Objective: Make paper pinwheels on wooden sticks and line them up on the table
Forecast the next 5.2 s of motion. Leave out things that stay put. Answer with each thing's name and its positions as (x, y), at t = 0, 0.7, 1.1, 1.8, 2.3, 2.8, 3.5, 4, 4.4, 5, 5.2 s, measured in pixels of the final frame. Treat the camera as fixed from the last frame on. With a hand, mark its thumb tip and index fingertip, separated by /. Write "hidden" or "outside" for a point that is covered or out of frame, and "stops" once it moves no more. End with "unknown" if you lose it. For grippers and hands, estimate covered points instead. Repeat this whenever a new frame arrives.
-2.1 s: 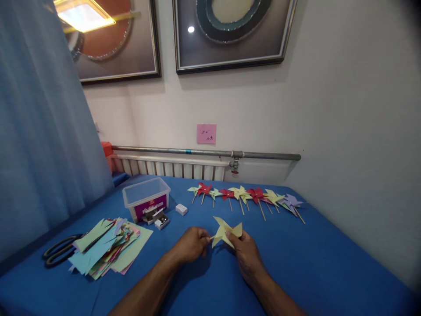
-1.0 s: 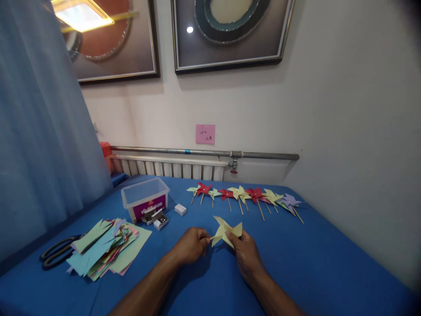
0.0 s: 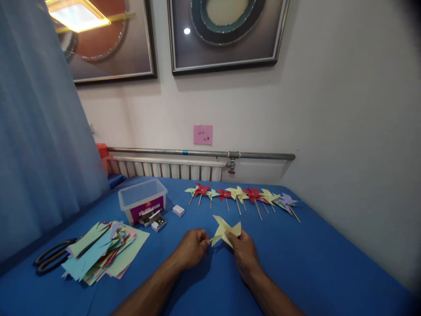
pale yellow paper pinwheel on a wooden stick: (225, 232) (226, 231) (233, 226) (222, 209) (216, 208) (222, 211) (221, 210) (222, 211) (221, 210) (210, 199) (213, 201)
left hand: (208, 241)/(209, 246) (210, 242)/(210, 247) (206, 245)/(207, 249) (207, 236)/(203, 240) (204, 235)/(201, 238) (206, 238)/(203, 241) (204, 237)/(202, 241) (205, 238)/(203, 241) (205, 237)/(203, 241) (205, 229)/(203, 234) (206, 231)/(206, 236)
right hand: (225, 228)/(225, 226) (225, 228)/(225, 226) (233, 224)/(234, 221) (223, 227)/(220, 222) (234, 221)/(233, 216) (222, 229)/(218, 223) (231, 224)/(228, 216) (239, 220)/(238, 212) (227, 227)/(224, 219) (218, 235)/(213, 231) (215, 239)/(212, 247)

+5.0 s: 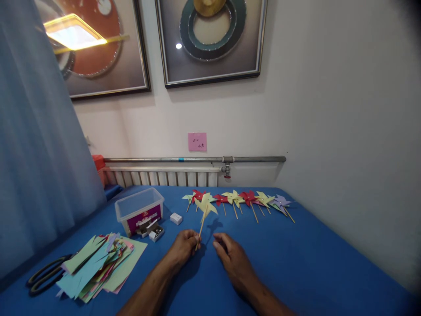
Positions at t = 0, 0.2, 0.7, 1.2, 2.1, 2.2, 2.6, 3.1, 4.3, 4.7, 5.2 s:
pale yellow paper pinwheel on a wooden stick: (206, 205) (209, 207) (212, 208) (217, 213) (221, 216) (221, 215) (222, 216) (220, 220) (205, 211) stops
left hand: (202, 235)/(200, 241) (203, 237)/(203, 243) (206, 241)/(204, 247) (210, 245)/(207, 250) (211, 250)/(209, 254) (212, 251)/(208, 255) (212, 253)/(209, 255) (211, 253)/(209, 254) (212, 248)/(207, 250) stops
right hand: (214, 241)/(210, 236) (211, 245)/(209, 253) (208, 245)/(213, 262) (207, 252)/(214, 269) (206, 251)/(211, 268) (206, 251)/(210, 267) (206, 252)/(210, 268) (206, 252)/(209, 268) (209, 255)/(213, 262) (209, 257)/(214, 265) (210, 258)/(212, 267)

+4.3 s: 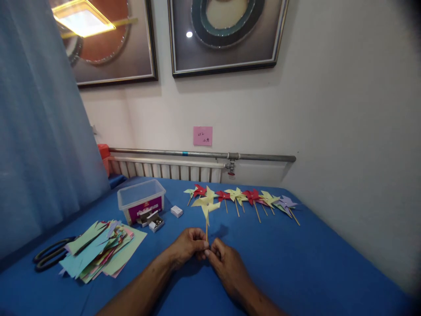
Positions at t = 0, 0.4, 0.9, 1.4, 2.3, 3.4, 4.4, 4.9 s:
pale yellow paper pinwheel on a wooden stick: (206, 205) (206, 207) (209, 207) (207, 207) (207, 206) (195, 204) (219, 192) (220, 194)
right hand: (207, 250)/(211, 257) (208, 252)/(212, 259) (208, 253)/(210, 261) (206, 254)/(210, 261) (207, 253)/(209, 262) (210, 247)/(210, 256) (223, 211)/(224, 214) (222, 211)/(224, 213)

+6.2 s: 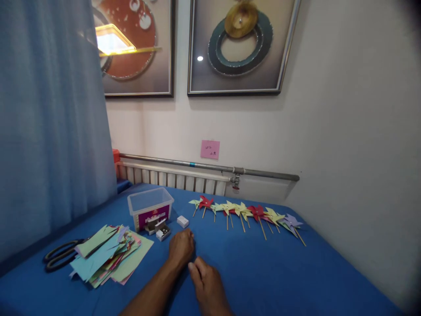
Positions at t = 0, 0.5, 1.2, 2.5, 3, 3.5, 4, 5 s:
light green paper square with diagonal cuts: (95, 241) (95, 241) (100, 235) (212, 240) (213, 242) (211, 240) (211, 245) (214, 246)
left hand: (190, 234)/(191, 238) (191, 239)/(194, 243) (95, 244)/(94, 247) (208, 230)/(202, 235) (208, 233)/(203, 235) (208, 232)/(202, 233) (205, 233)/(199, 234) (201, 242)/(209, 241)
right hand: (190, 262)/(192, 279) (193, 253)/(195, 270) (192, 252)/(197, 268) (221, 231)/(213, 231) (216, 236)/(212, 233) (218, 234)/(212, 234) (212, 237)/(209, 238) (214, 236)/(210, 238)

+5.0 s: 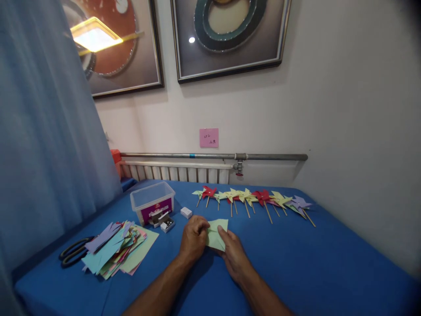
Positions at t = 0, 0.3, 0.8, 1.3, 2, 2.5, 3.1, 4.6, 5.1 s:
left hand: (204, 231)/(211, 230) (206, 232)/(213, 230) (215, 229)/(211, 233) (213, 227)/(206, 232) (211, 223)/(207, 232) (209, 221)/(205, 232) (209, 223)/(205, 235) (209, 222)/(209, 230) (210, 230)/(214, 232)

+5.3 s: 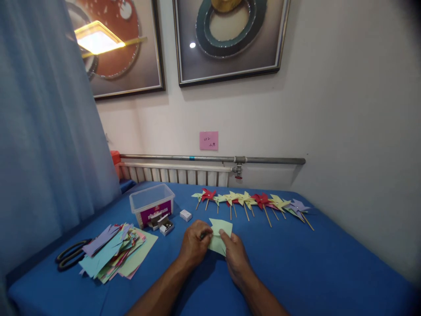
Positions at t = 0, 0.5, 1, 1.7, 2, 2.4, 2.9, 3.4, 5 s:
light green paper square with diagonal cuts: (220, 236) (220, 234) (219, 234) (215, 236) (213, 237) (213, 236) (214, 236) (214, 239) (214, 243)

